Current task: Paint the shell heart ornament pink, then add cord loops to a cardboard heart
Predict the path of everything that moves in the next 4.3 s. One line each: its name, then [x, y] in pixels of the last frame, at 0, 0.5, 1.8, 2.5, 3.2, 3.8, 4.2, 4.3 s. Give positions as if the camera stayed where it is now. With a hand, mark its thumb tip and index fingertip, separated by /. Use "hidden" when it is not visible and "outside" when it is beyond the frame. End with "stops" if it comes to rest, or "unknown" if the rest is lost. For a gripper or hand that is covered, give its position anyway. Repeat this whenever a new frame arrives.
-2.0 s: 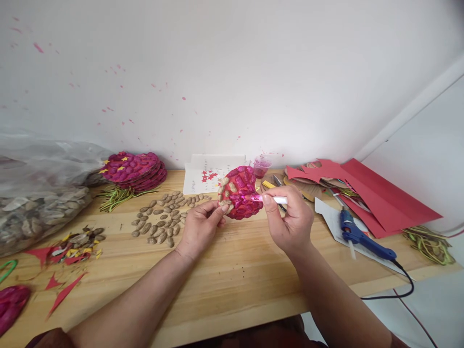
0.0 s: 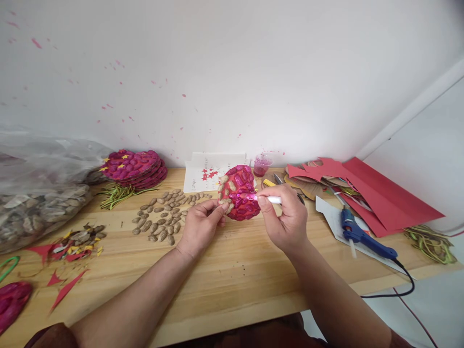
white-handled paintbrush: [259, 198] [259, 198] [264, 158] [272, 156] [257, 190] [255, 191] stops
right hand: [264, 198]/[260, 199] [261, 199]/[258, 201] [262, 156]/[265, 161] [273, 151]/[274, 156] [257, 190]/[255, 189] [255, 192]/[254, 190] stops

